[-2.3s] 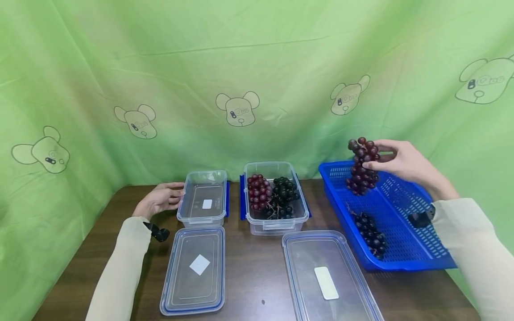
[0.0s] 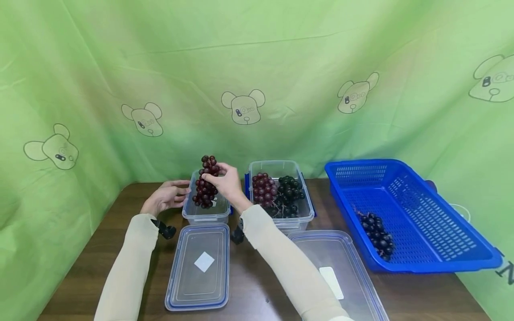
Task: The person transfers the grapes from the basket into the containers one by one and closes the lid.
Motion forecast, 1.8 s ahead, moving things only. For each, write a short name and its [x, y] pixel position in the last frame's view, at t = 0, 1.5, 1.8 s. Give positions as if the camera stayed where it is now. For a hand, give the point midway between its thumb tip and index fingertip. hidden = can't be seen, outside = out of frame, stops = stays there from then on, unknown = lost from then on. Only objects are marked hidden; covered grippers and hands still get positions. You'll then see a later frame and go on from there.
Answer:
red grape bunch: [207, 182] [201, 197] [201, 197]

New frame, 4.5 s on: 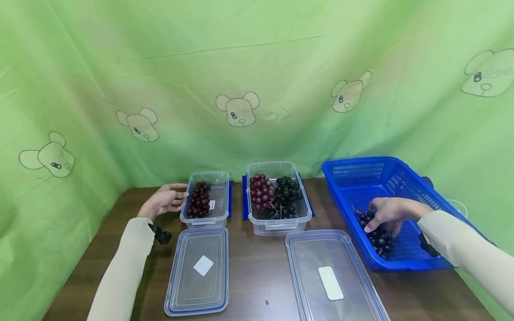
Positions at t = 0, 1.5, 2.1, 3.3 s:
black grape bunch: [377, 235] [377, 230] [376, 208] hidden
right hand: [381, 218] [377, 215] [380, 194] unknown

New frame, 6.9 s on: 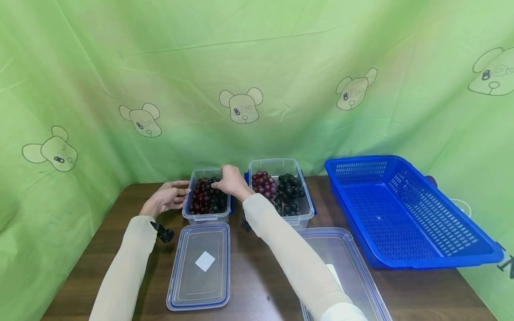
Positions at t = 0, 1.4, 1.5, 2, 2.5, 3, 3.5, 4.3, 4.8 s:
small clear lid with diamond sticker: [201, 265] [201, 265] [201, 265] [201, 265] [201, 265] [202, 265] [200, 266] [194, 241] [192, 208]
left hand: [204, 187] [186, 200] [185, 208] [190, 242] [193, 250] [193, 252] [190, 254] [184, 225] [185, 195]
right hand: [229, 177] [234, 177] [235, 185] [236, 232] [242, 247] [241, 252] [240, 253] [236, 229] [234, 199]

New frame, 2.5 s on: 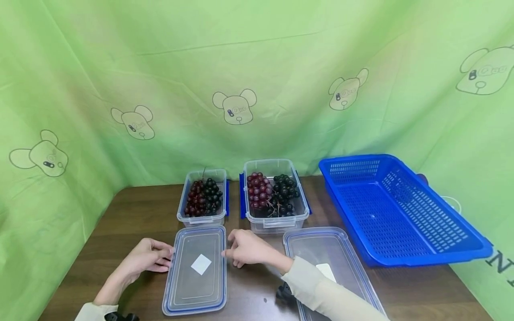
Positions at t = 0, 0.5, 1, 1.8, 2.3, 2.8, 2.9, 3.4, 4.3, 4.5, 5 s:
small clear lid with diamond sticker: [197, 267] [198, 268] [195, 270] [189, 244] [187, 210] [194, 191] [196, 189] [200, 185] [198, 180] [198, 172] [193, 160]
left hand: [188, 253] [188, 255] [185, 257] [179, 228] [180, 198] [186, 181] [188, 179] [196, 178] [191, 174] [189, 170] [181, 165]
right hand: [238, 248] [237, 254] [236, 255] [231, 231] [229, 201] [231, 186] [233, 184] [236, 181] [234, 173] [233, 167] [232, 155]

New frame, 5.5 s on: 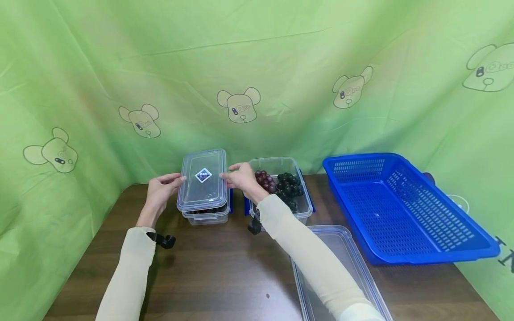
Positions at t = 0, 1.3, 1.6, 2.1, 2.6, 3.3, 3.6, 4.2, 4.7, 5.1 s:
small clear lid with diamond sticker: [203, 178] [207, 185] [207, 187] stops
left hand: [196, 175] [202, 183] [202, 185] stops
right hand: [237, 172] [237, 185] [240, 185] [241, 188] [242, 189] [237, 193] [237, 196] [237, 192] stops

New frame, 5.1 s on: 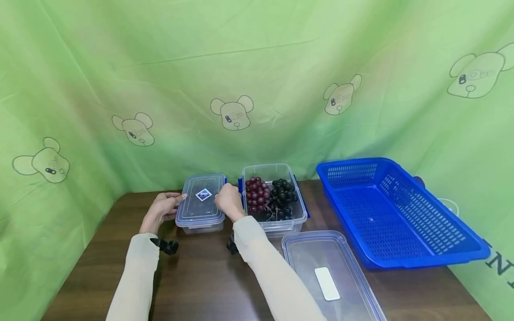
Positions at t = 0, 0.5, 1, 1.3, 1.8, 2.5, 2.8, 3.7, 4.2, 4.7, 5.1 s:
left hand: [196, 195] [196, 196] [195, 196] [196, 196] [197, 196] [196, 196] [196, 197] [239, 207] [285, 256] [303, 271] [304, 272]
right hand: [233, 198] [233, 198] [235, 197] [235, 197] [235, 197] [235, 196] [232, 198] [254, 181] [314, 214] [351, 272] [371, 284]

